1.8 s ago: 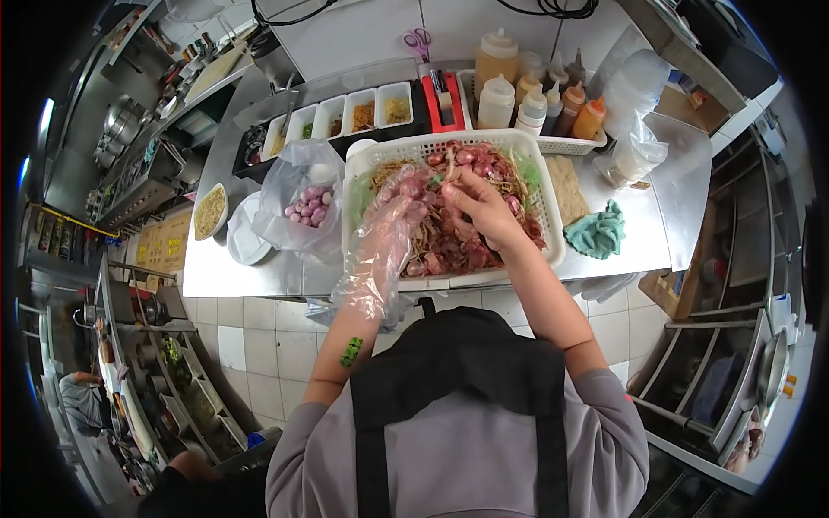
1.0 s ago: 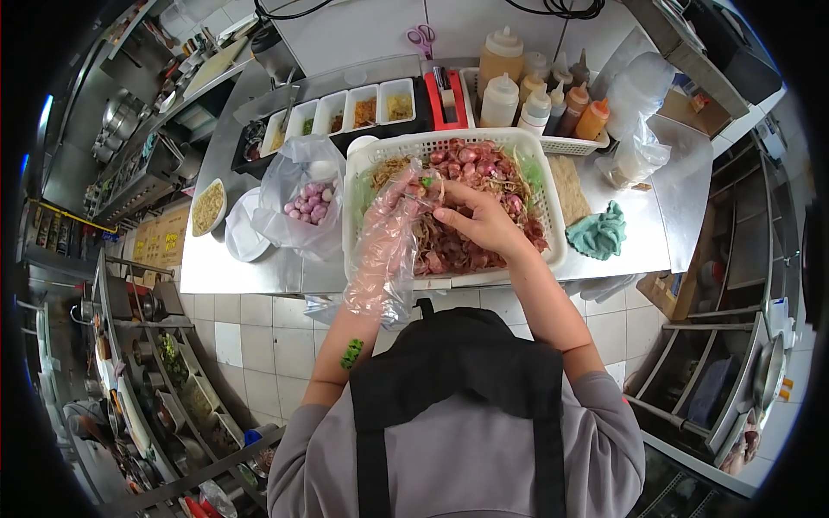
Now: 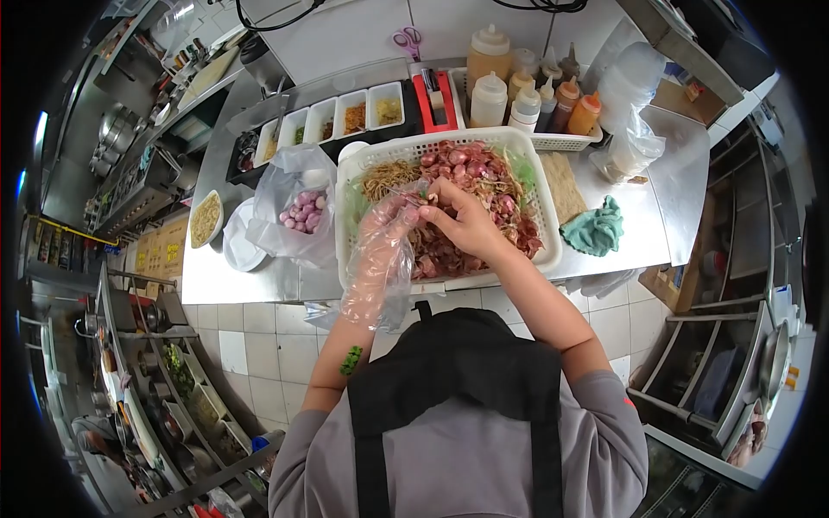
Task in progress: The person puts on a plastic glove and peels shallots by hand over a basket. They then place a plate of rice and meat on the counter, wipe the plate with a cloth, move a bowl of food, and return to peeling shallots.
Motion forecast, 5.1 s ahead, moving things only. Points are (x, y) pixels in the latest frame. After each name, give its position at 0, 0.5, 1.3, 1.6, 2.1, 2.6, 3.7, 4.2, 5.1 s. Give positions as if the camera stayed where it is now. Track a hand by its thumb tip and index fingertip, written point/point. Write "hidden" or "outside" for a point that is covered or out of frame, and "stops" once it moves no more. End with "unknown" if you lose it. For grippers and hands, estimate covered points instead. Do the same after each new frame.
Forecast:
small knife with dark handle: hidden hidden (418, 210) (421, 207) (445, 193) hidden (438, 194) (424, 207) (427, 206)
left hand: (413, 211)/(414, 194) (419, 208)/(419, 189) (396, 203)/(395, 187) (401, 203)/(400, 191) (399, 203)/(403, 188) (391, 203)/(399, 191) (413, 206)/(412, 187) (392, 201)/(393, 185) (412, 212)/(403, 193)
right hand: (423, 211)/(428, 205) (432, 203)/(441, 201) (423, 219)/(417, 195) (421, 213)/(421, 199) (437, 201)/(435, 184) (430, 221)/(421, 195) (438, 202)/(434, 185) (429, 218)/(422, 192) (428, 215)/(421, 197)

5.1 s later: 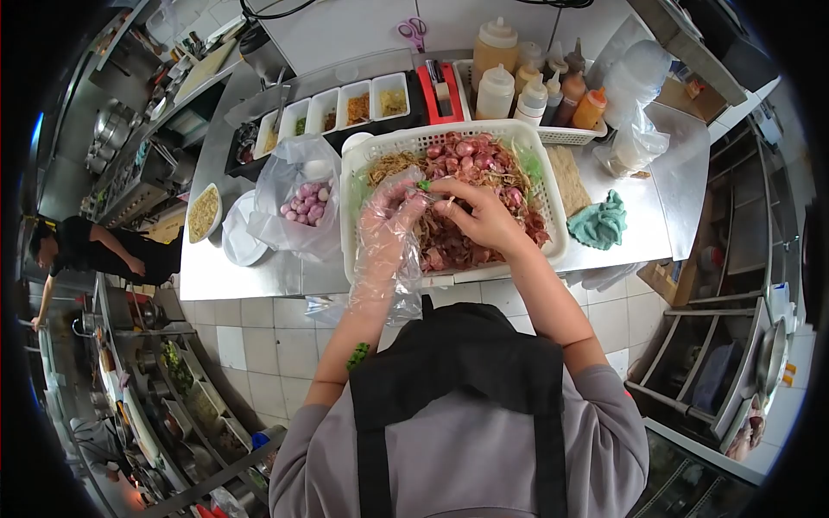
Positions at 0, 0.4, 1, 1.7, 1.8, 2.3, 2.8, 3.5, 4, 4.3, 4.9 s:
purple shallot: (416, 194) (432, 191) (426, 189) (426, 214) (429, 211) (440, 193) (422, 196) stops
small knife with dark handle: (438, 198) (441, 189) (446, 175) hidden hidden hidden (477, 161) (446, 179) (431, 198) (434, 197) (442, 185)
left hand: (422, 204)/(413, 185) (415, 201)/(415, 181) (408, 198)/(414, 185) (423, 208)/(422, 209) (417, 201)/(419, 202) (436, 206)/(434, 184) (411, 200)/(420, 181) (396, 194)/(403, 177) (402, 191)/(401, 175) (409, 195)/(410, 179) (418, 195)/(411, 179)
right hand: (439, 207)/(432, 189) (446, 199)/(439, 184) (452, 191)/(453, 171) (439, 232)/(434, 194) (436, 232)/(433, 194) (449, 198)/(449, 188) (470, 171)/(491, 149) (446, 196)/(443, 171) (437, 210)/(429, 186) (439, 205)/(431, 187) (444, 210)/(438, 194)

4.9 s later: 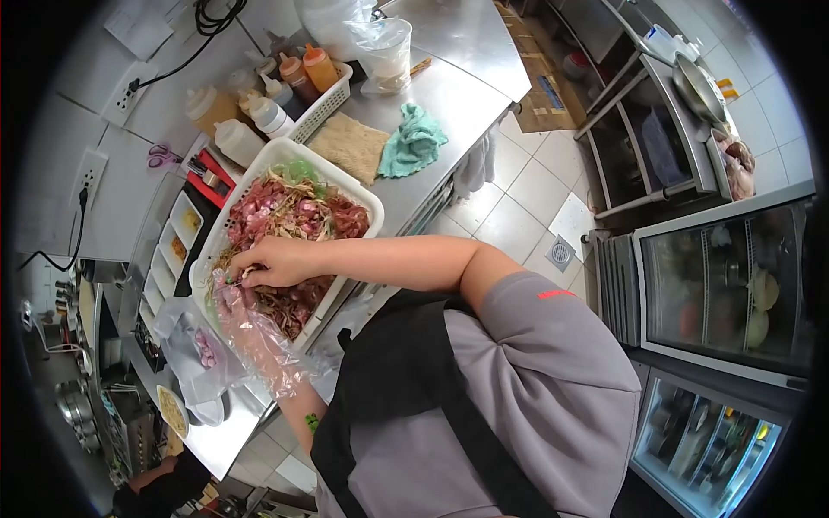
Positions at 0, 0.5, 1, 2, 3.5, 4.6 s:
small knife with dark handle: (231, 272) (230, 260) (236, 290) (240, 289) (238, 283) hidden
left hand: (230, 291)/(225, 279) (229, 294)/(222, 283) (219, 304)/(214, 285) (220, 305)/(219, 290) (222, 302)/(218, 288) (229, 301)/(225, 285)
right hand: (248, 287)/(235, 280) (240, 266)/(230, 253) (245, 293)/(228, 279) (247, 293)/(232, 285) (243, 285)/(232, 275) (245, 287)/(233, 275)

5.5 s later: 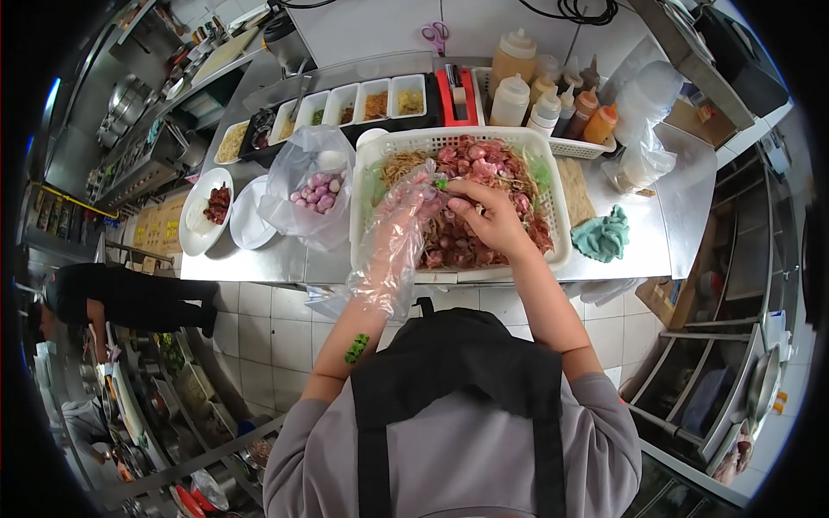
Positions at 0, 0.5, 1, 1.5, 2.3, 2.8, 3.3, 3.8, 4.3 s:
purple shallot: (433, 197) (434, 196) (431, 201) (433, 200) (441, 202) (458, 203) hidden hidden hidden
small knife with dark handle: hidden (455, 198) (449, 200) hidden hidden (512, 215) stops
left hand: (418, 193)/(423, 177) (418, 193)/(427, 180) (419, 193)/(425, 182) (422, 193)/(428, 179) (441, 204)/(437, 188) (461, 204)/(454, 184) (386, 212)/(379, 203) (220, 295)/(234, 279) (147, 295)/(153, 264)
right hand: (453, 206)/(448, 188) (460, 207)/(455, 186) (455, 213)/(448, 192) (454, 208)/(450, 191) (473, 185)/(470, 168) (494, 216)/(490, 195) (520, 196)/(528, 193) (513, 159)/(509, 154) (213, 295)/(202, 278)

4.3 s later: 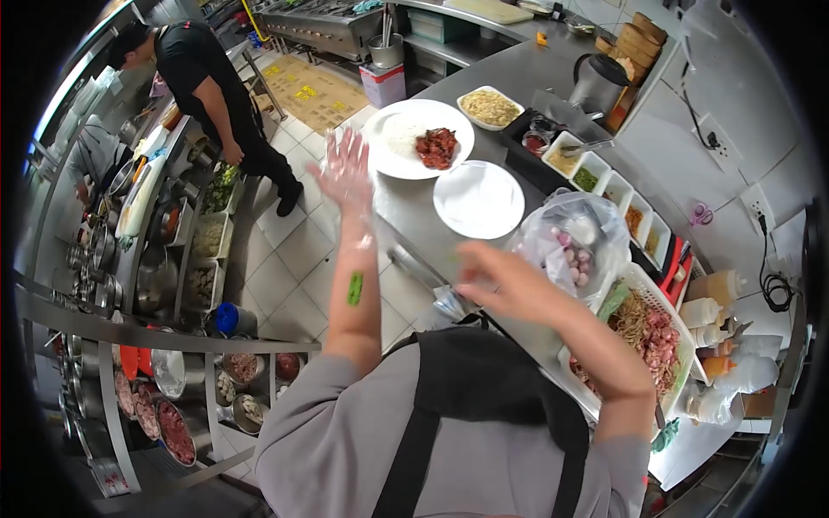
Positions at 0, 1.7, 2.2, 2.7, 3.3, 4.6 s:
white plate of rice and meat: (418, 139) (393, 166) (448, 212) (569, 335) (543, 347) (548, 278)
left hand: (303, 162)/(333, 134) (337, 198)/(332, 181) (365, 231)/(360, 217) (499, 374)/(483, 347) (471, 399)/(465, 370) (477, 278)/(479, 277)
right hand: (468, 292)/(463, 258) (687, 282)/(706, 259) (705, 361)/(716, 362) (704, 339)/(726, 342) (642, 215)/(638, 194) (621, 300)/(618, 267)

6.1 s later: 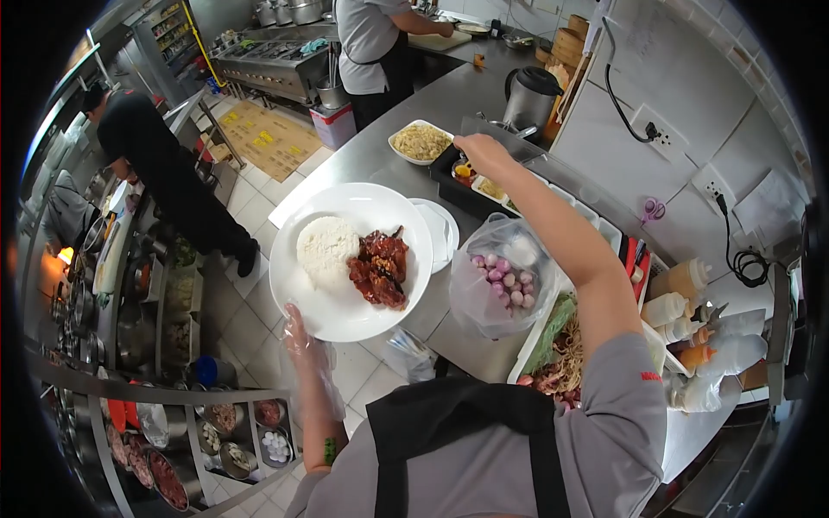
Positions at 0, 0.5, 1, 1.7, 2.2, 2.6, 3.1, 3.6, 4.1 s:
white plate of rice and meat: (351, 262) (372, 244) (395, 223) (399, 220) (396, 269) (554, 397) (683, 491) (681, 483) (690, 476)
green cloth: (657, 435) (657, 435) (657, 435) (657, 435) (657, 435) (657, 435) (667, 486) outside (641, 514)
small yellow spoon: (464, 171) (466, 167) (473, 146) (447, 186) hidden hidden hidden hidden hidden
left hand: (288, 306)/(306, 303) (308, 278)/(319, 277) (340, 250)/(346, 249) (339, 245)/(348, 247) (299, 297)/(312, 291) (412, 395)/(401, 359) (637, 461)/(631, 447) (667, 455)/(659, 451) (663, 448)/(649, 447)
right hand: (467, 151)/(462, 149) (478, 176)/(471, 168) (500, 159)/(506, 142) (485, 192)/(489, 173) (485, 167)/(505, 145) (708, 363)/(726, 344) (666, 492)/(686, 480) outside (659, 512)/(666, 507)

